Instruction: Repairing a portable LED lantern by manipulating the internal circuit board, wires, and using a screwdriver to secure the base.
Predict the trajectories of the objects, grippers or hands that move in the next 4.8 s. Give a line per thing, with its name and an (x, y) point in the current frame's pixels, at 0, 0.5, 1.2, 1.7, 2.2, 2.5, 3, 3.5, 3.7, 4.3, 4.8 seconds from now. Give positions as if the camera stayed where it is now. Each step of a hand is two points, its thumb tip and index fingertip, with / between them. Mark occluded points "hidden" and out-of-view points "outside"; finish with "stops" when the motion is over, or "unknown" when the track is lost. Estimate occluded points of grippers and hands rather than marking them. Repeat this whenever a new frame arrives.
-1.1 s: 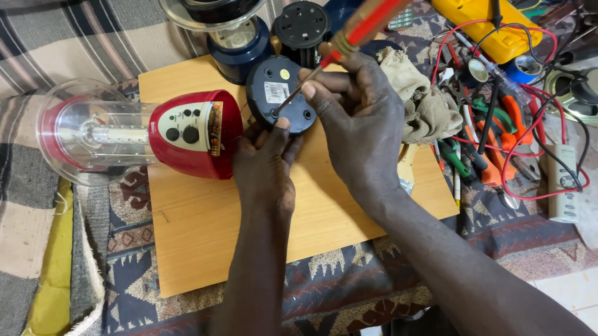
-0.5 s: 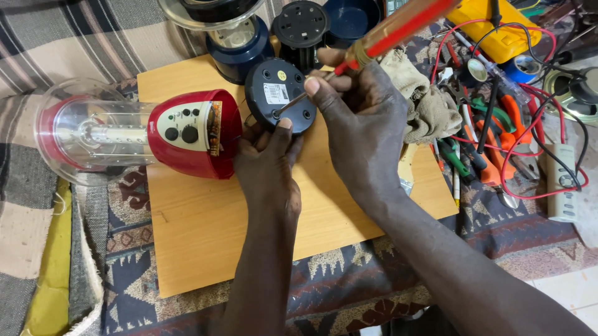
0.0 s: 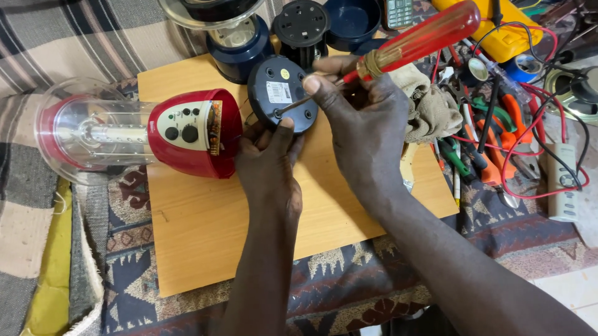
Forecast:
round black lantern base with wires: (283, 93) (277, 93) (278, 86) (288, 92) (281, 89) (279, 88) (270, 80) (255, 68) (221, 57) (301, 83) (324, 95)
red-handled screwdriver: (353, 76) (348, 77) (347, 111) (337, 114) (340, 118) (354, 89) (342, 133) (321, 113) (326, 111) stops
left hand: (289, 118)/(268, 113) (284, 118)/(264, 114) (283, 118)/(257, 102) (281, 125)/(266, 100) (280, 119)/(259, 101) (278, 118)/(257, 101) (267, 110)/(242, 95) (265, 110)/(236, 109) (235, 111)/(205, 109) (318, 120)/(299, 122) (183, 155)/(179, 157)
right hand: (308, 80)/(317, 68) (310, 84)/(326, 53) (320, 115)/(318, 111) (317, 111)/(313, 114) (340, 122)/(338, 114) (348, 106)/(350, 96) (331, 140)/(341, 135) (323, 121)/(318, 126) (298, 166)/(276, 166) (363, 57)/(299, 88) (347, 66)/(305, 84)

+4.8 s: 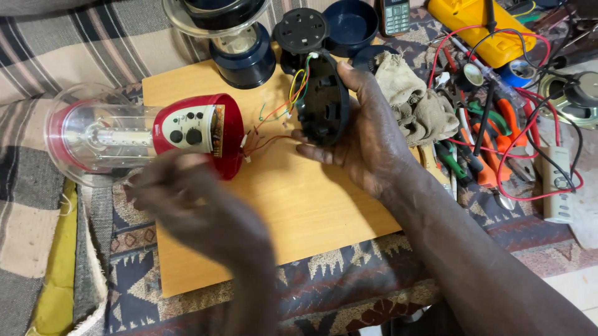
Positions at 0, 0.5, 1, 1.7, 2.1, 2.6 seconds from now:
red LED lantern with clear top: (149, 136) (151, 135) (151, 136) (164, 127) (157, 132) (149, 145)
round black lantern base with wires: (323, 99) (288, 120) (294, 180) (275, 194) stops
left hand: (184, 158)/(180, 160) (174, 119)/(139, 162) (175, 127)/(156, 129) (194, 129)/(204, 113) (143, 129)/(194, 113) (143, 139)/(174, 115)
right hand: (345, 71)/(305, 88) (311, 110)/(304, 127) (307, 151)/(309, 136) (248, 147)/(241, 136) (241, 167)/(237, 158) (349, 123)/(364, 100)

